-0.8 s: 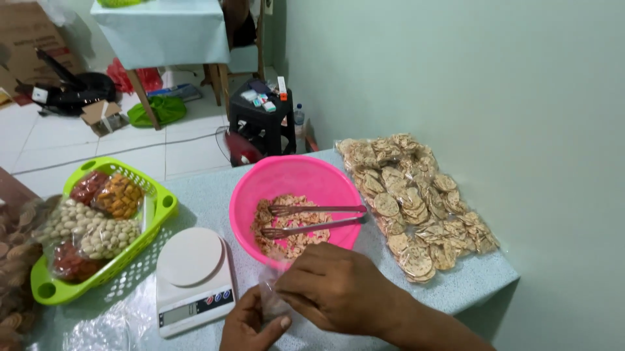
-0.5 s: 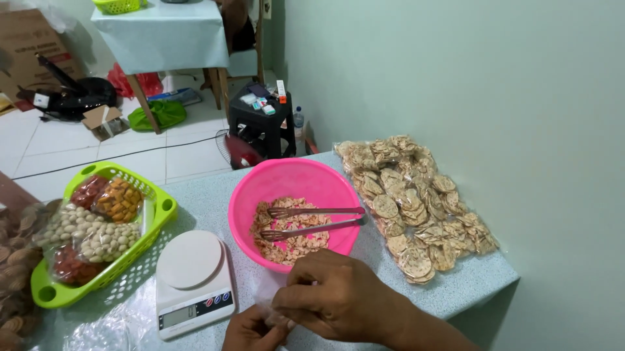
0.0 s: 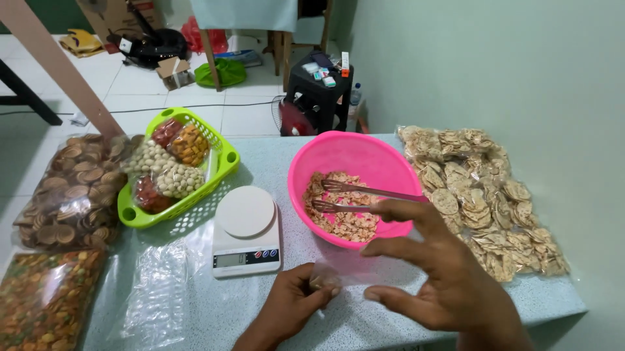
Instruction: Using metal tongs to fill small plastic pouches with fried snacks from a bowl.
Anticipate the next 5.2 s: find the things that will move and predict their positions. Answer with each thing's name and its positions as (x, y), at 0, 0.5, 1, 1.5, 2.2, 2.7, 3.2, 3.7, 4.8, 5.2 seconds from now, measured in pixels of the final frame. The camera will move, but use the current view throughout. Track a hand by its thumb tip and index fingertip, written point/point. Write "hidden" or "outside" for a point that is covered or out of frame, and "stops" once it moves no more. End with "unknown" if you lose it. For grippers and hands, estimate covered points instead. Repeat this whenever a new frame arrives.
small clear plastic pouch: (337, 276) (345, 276) (346, 271) (341, 267) (346, 290) (340, 281) (338, 269) (338, 267) (338, 269) (335, 273)
metal tongs: (371, 198) (371, 198) (371, 198) (371, 198) (362, 215) (337, 183) (396, 178) (420, 177) (413, 191) (348, 211)
pink plastic bowl: (354, 188) (354, 188) (354, 188) (354, 188) (344, 209) stops
right hand: (368, 295)/(366, 253) (356, 263)/(348, 237) (364, 311)/(359, 265) (383, 252)/(375, 235) (394, 234)/(399, 208) (327, 189)/(335, 174) (392, 177)/(393, 172) (421, 179)/(419, 161) (400, 200)/(399, 180) (354, 258)/(355, 230)

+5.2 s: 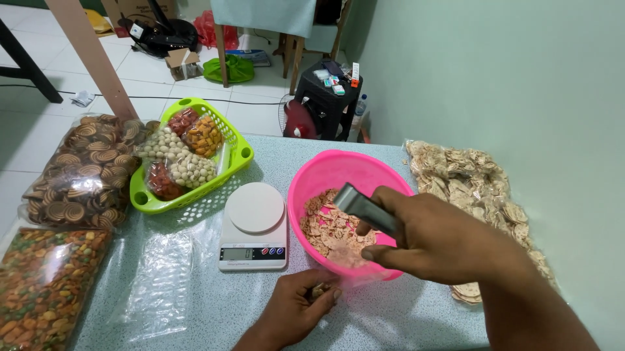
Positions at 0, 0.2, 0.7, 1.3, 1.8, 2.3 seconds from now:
metal tongs: (366, 213) (362, 218) (390, 220) (383, 260) (370, 264) (407, 248)
right hand: (370, 258)/(373, 231) (378, 249)/(376, 235) (390, 238)/(384, 213) (389, 282)/(382, 256) (387, 279)/(384, 252) (394, 275)/(389, 250)

